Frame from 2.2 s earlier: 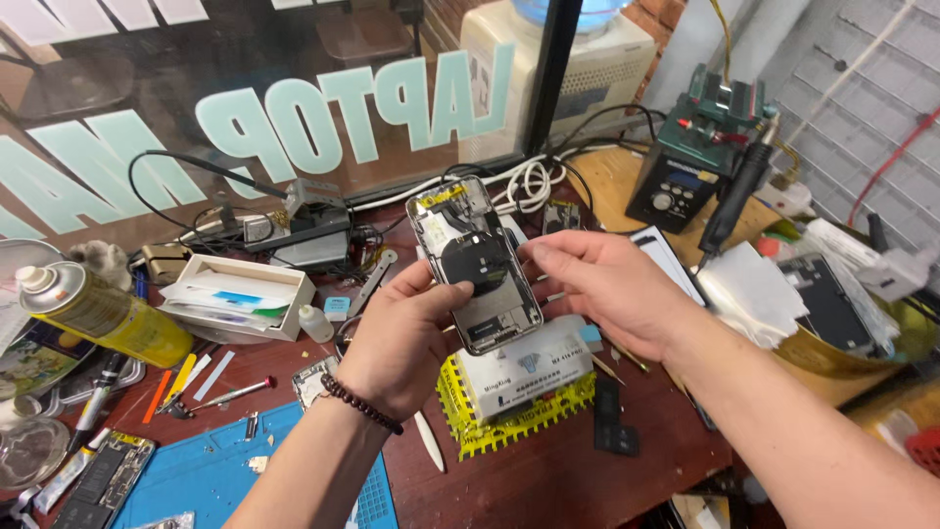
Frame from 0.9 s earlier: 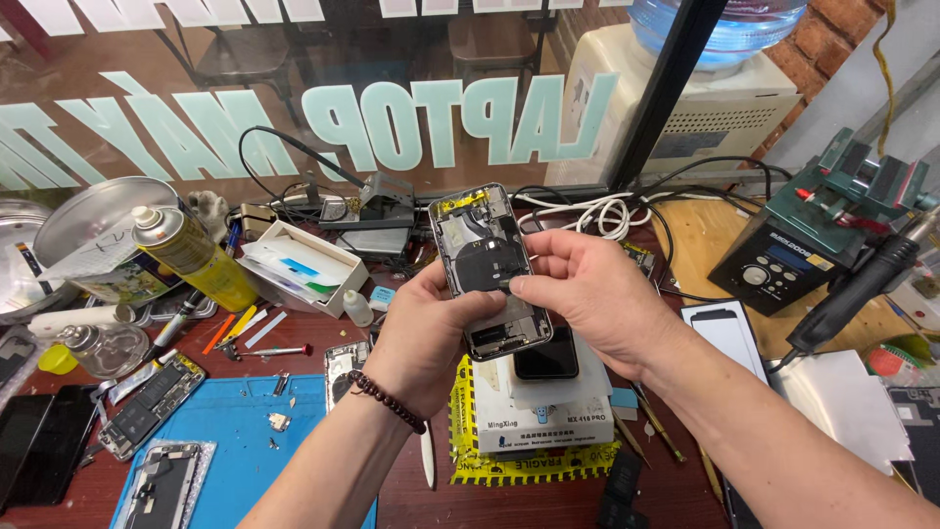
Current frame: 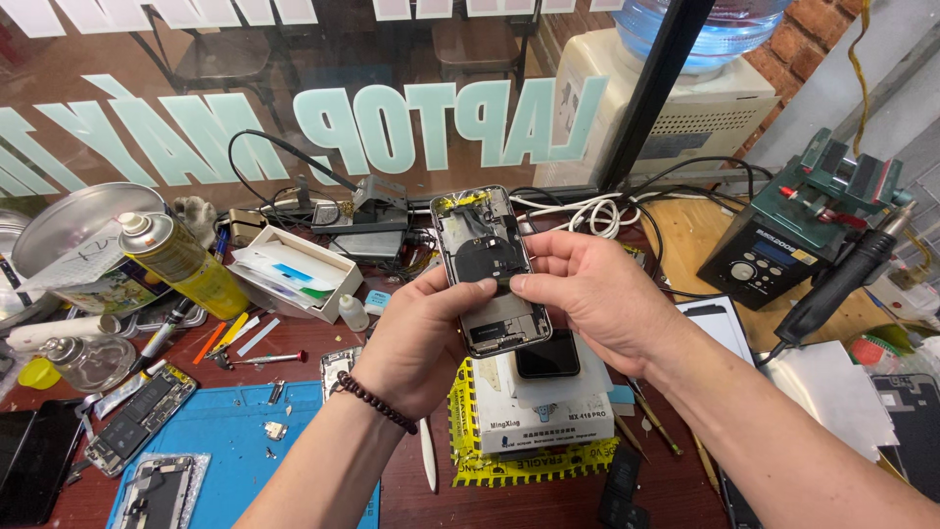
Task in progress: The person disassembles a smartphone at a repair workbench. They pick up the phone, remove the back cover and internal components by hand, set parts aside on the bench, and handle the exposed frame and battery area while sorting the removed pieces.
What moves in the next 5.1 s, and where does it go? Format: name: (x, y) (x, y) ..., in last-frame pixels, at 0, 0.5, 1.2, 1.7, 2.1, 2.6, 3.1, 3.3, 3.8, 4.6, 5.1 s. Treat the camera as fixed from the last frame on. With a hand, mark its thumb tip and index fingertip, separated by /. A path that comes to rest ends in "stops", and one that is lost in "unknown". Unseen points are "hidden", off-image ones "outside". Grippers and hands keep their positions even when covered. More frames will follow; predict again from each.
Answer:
open phone chassis with black charging coil: (491, 272) (488, 274) (491, 285) (494, 295) (496, 298) (506, 306) (509, 302) (511, 304) (509, 315) (501, 316) (513, 324)
small yellow-taped flex component: (464, 201) (466, 202) (471, 213) (478, 221) (485, 224) (498, 233) (501, 228) (506, 231) (521, 242) (515, 246) (512, 249)
left hand: (485, 287)/(493, 271) (486, 292)/(491, 268) (494, 303)/(499, 281) (500, 315)/(505, 292) (499, 315)/(505, 296) (503, 319)/(510, 298) (505, 313)/(513, 294) (510, 317)/(515, 298) (512, 329)/(518, 315) (502, 327)/(510, 316) (512, 331)/(523, 319)
right hand: (515, 286)/(498, 258) (515, 291)/(499, 262) (531, 240)/(523, 229) (515, 232)/(519, 228) (535, 234)/(528, 219) (560, 241)/(551, 226) (568, 240)/(568, 223) (508, 260)/(527, 227) (509, 254)/(517, 235) (499, 249)/(498, 241) (506, 271)/(511, 254)

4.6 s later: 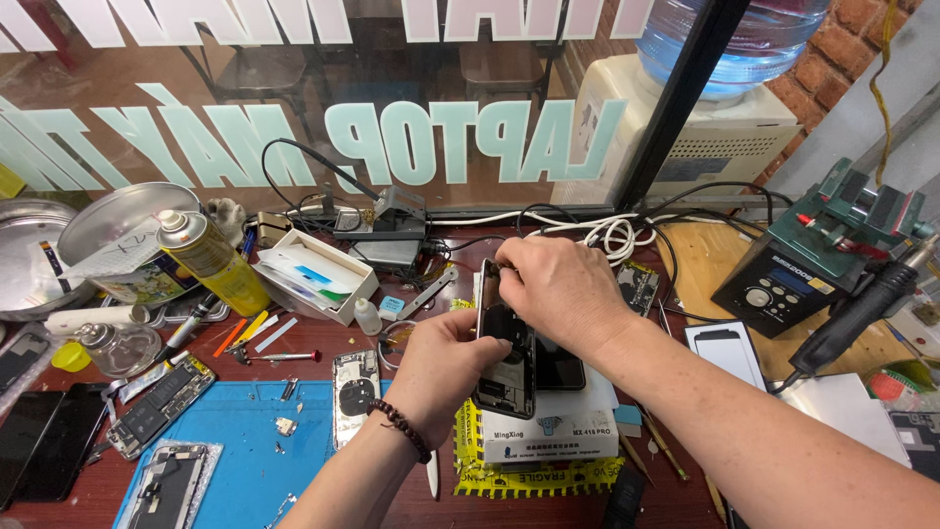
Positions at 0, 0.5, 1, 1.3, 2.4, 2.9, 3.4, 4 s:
open phone chassis with black charging coil: (505, 336) (516, 345) (519, 336) (521, 331) (558, 303) (552, 297) (523, 298) (555, 265)
small yellow-taped flex component: (518, 272) (516, 273) (535, 262) (547, 255) (768, 433) (720, 462) (671, 491) (689, 479)
left hand: (506, 348)/(514, 337) (516, 352)/(527, 341) (518, 343)/(529, 333) (518, 339)/(532, 329) (546, 304)/(555, 295) (542, 294)/(554, 288) (515, 297)/(527, 291) (543, 290)/(556, 264)
right hand: (507, 271)/(506, 263) (513, 292)/(519, 276) (537, 274)/(530, 262) (553, 265)/(545, 253) (767, 451)/(771, 451) (672, 481)/(676, 469) (687, 508)/(684, 492) (615, 283)/(586, 282)

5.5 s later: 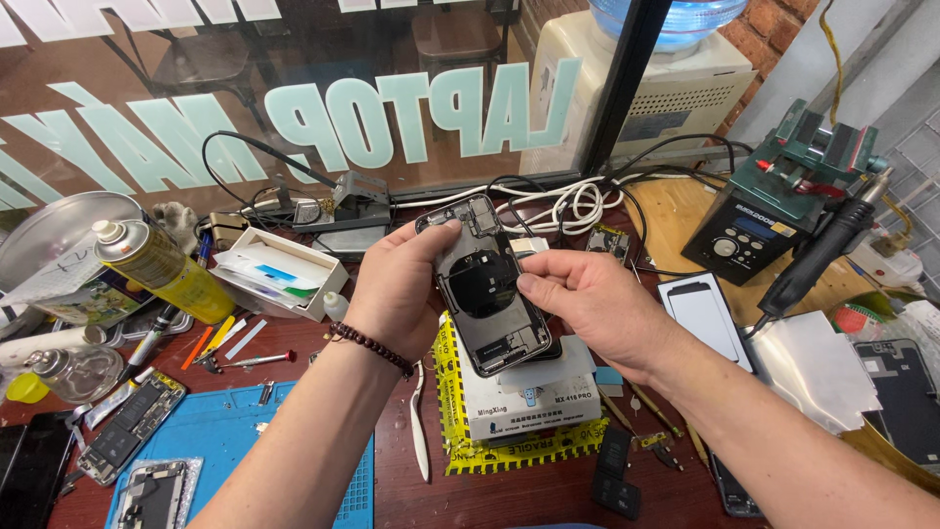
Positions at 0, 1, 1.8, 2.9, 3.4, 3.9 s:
open phone chassis with black charging coil: (485, 284) (482, 288) (490, 277) (499, 294) (499, 283) (466, 223)
left hand: (451, 223)/(458, 222) (452, 228)/(458, 225) (445, 240)/(452, 226) (464, 250)/(461, 246) (460, 267)/(482, 269) (477, 220)/(509, 235)
right hand: (524, 283)/(501, 282) (523, 282)/(499, 282) (519, 282)/(501, 277) (536, 295)/(519, 289) (542, 288)/(515, 290) (494, 280)/(490, 254)

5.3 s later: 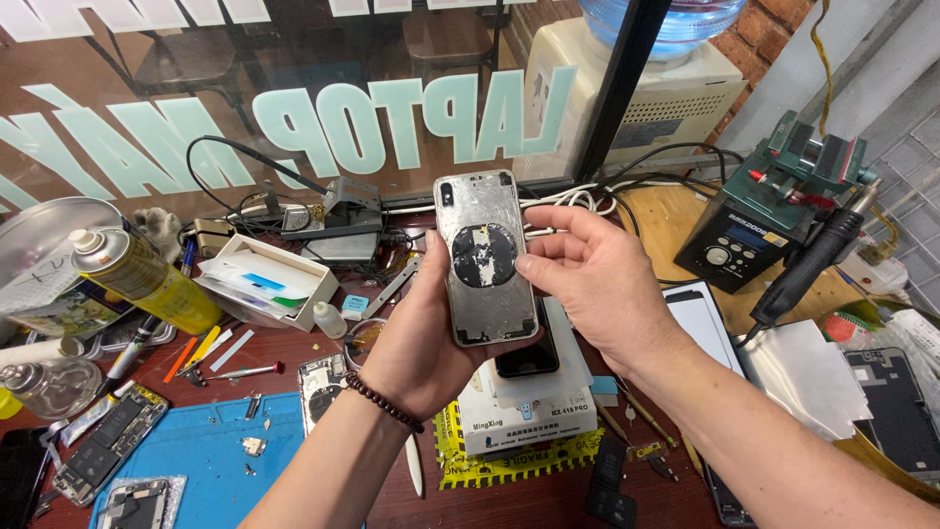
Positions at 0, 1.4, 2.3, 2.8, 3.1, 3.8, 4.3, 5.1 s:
open phone chassis with black charging coil: (486, 259) (509, 268) (504, 272) (499, 270) (504, 264) (501, 282) (494, 289) (498, 290)
left hand: (426, 235)/(504, 239) (479, 288)/(489, 268) (487, 287)/(492, 277) (482, 287)/(478, 278) (487, 294)/(484, 269) (485, 297)/(481, 285) (471, 270)/(487, 273) (482, 268)/(501, 271)
right hand: (518, 260)/(515, 223) (529, 251)/(514, 229) (523, 268)/(508, 248) (528, 282)/(502, 254) (533, 273)/(509, 251) (525, 284)/(509, 265) (517, 290)/(501, 281) (518, 275)/(505, 278)

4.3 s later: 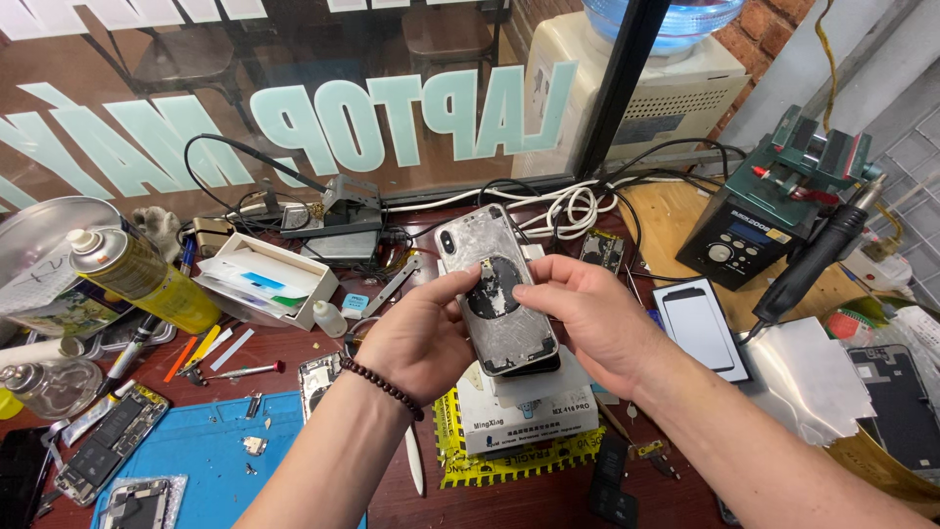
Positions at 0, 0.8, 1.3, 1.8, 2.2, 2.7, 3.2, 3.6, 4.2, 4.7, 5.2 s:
open phone chassis with black charging coil: (496, 288) (500, 290) (507, 284) (508, 288) (507, 293) (528, 269) (577, 271) (557, 287) (525, 281) (529, 293) (531, 297)
left hand: (473, 269)/(489, 272) (485, 267)/(504, 270) (476, 256)/(501, 266) (479, 263)/(500, 274) (487, 275)/(509, 278) (459, 247)/(496, 270) (499, 255)/(518, 273) (500, 253)/(516, 272) (491, 260)/(505, 263) (507, 273)/(512, 270) (505, 278)/(512, 275)
right hand: (520, 289)/(503, 279) (521, 273)/(508, 277) (533, 262)/(521, 266) (535, 265)/(524, 270) (533, 270)/(521, 276) (556, 260)/(530, 263) (565, 265)/(527, 272) (545, 281)/(510, 296) (550, 270)/(538, 238) (536, 266)/(526, 251) (537, 270)/(525, 258)

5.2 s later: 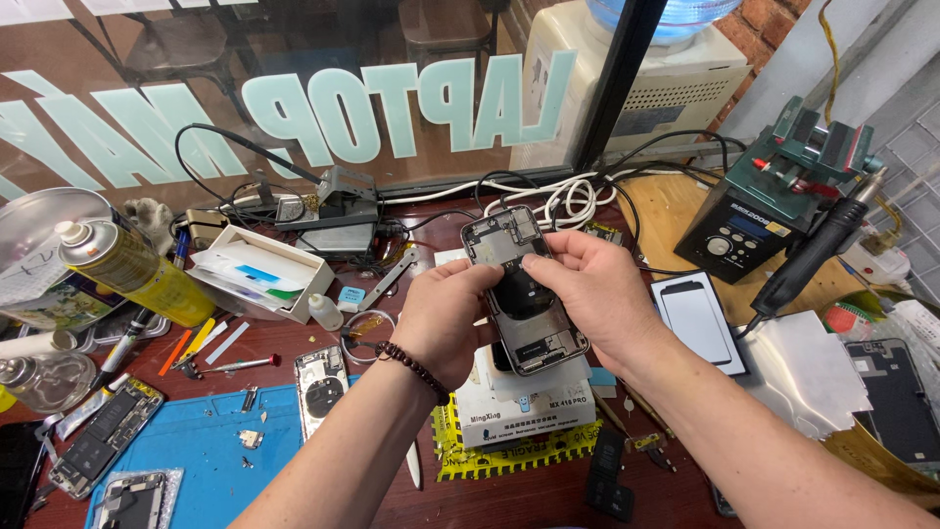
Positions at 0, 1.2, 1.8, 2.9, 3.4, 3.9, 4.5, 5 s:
open phone chassis with black charging coil: (524, 289) (520, 276) (519, 268) (483, 258) (399, 286) (402, 262) (481, 256) (520, 224)
white iPhone with black screen: (502, 359) (502, 359) (502, 359) (502, 359) (494, 298) (520, 290) (664, 300) (772, 308)
left hand: (498, 271)/(506, 267) (493, 275)/(501, 270) (501, 295)/(510, 277) (471, 282)/(470, 271) (381, 295)/(397, 285) (379, 270)/(404, 261) (459, 242)/(469, 242) (493, 216)/(505, 216)
right hand: (530, 263)/(518, 250) (546, 260)/(522, 236) (538, 282)/(527, 232) (532, 261)/(526, 219) (480, 332)/(527, 246) (513, 298)/(544, 238) (662, 303)/(635, 269) (785, 309)/(733, 296)

